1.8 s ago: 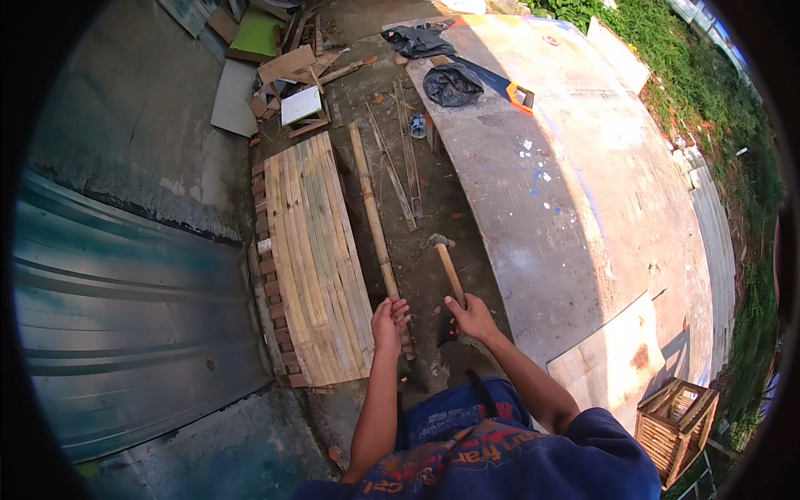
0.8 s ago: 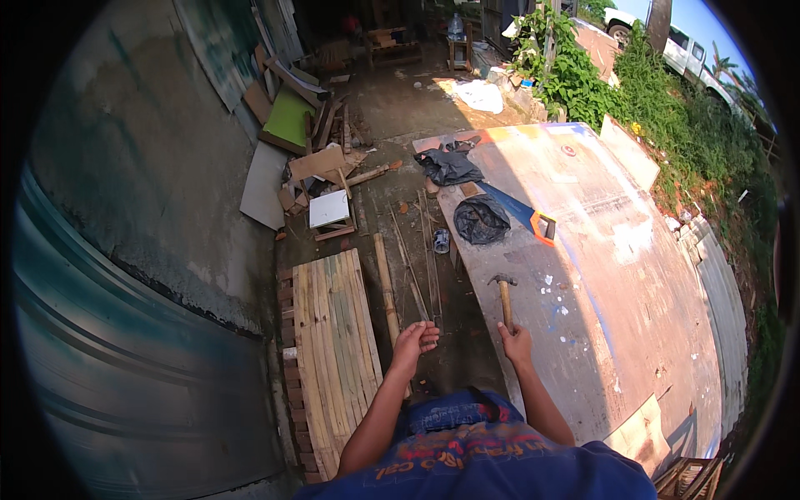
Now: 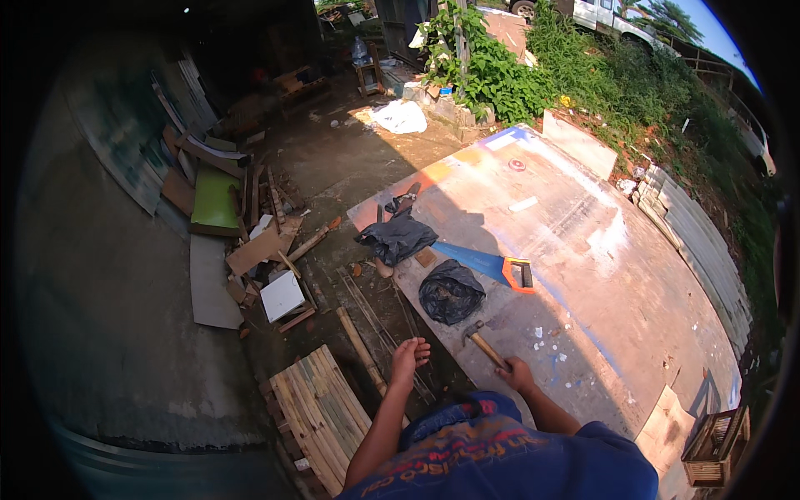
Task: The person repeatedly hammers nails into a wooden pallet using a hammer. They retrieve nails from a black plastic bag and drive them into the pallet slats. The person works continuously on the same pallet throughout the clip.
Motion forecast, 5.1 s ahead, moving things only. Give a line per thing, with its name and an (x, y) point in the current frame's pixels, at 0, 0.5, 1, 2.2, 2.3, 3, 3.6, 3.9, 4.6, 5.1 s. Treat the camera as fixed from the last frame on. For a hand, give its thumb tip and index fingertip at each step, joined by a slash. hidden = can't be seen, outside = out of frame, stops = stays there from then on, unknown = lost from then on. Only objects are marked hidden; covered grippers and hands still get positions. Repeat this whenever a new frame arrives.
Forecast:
wooden-handled claw hammer: (485, 346) hidden hidden (485, 348) (485, 348) (485, 348) (482, 341) (426, 399) (374, 447) (351, 443)
left hand: (416, 339)/(425, 341) (451, 302)/(450, 289) (448, 329)/(445, 324) (448, 310)/(445, 302) (450, 298)/(451, 295) (453, 288)/(458, 288) (409, 399)/(410, 398) (407, 473)/(406, 475) outside (377, 486)/(375, 487)
right hand: (496, 370)/(503, 361) (463, 315)/(460, 304) (455, 322)/(457, 312) (457, 301)/(457, 301) (460, 290)/(456, 291) (476, 290)/(472, 300) (489, 354)/(497, 347) (432, 407)/(436, 404) (388, 450)/(395, 447) (361, 443)/(366, 441)

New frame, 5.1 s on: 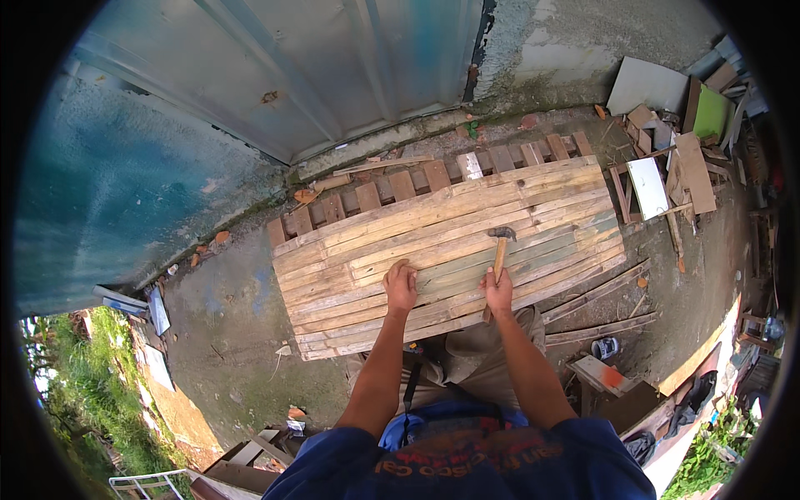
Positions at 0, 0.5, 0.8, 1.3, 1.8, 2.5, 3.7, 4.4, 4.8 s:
wooden-handled claw hammer: (499, 260) (494, 257) (491, 256) (489, 251) (482, 185) (479, 186) (463, 204) (467, 202) (461, 208)
small metal nail: hidden hidden hidden (429, 209) (435, 184) (441, 188) stops
left hand: (413, 272)/(412, 268) (411, 278)/(409, 274) (409, 277)/(406, 274) (427, 214)/(424, 207) (433, 181)/(431, 178) (441, 186)/(436, 182) stops
right hand: (490, 267)/(488, 273) (492, 271)/(489, 275) (489, 269)/(487, 274) (487, 254)/(485, 258) (481, 185)/(476, 188) (475, 188)/(475, 191) (467, 214)/(470, 203) stops

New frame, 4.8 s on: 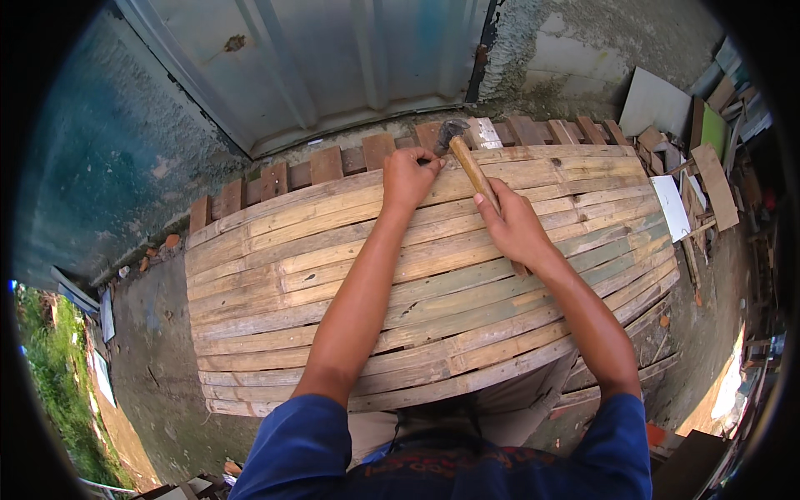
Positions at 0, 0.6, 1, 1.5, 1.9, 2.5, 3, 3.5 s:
wooden-handled claw hammer: (476, 176) (499, 172) (492, 175) (491, 177) (491, 177) (491, 179) (484, 179) (487, 170)
right hand: (480, 194)/(482, 187) (494, 187)/(488, 192) (488, 186)/(483, 195) stops

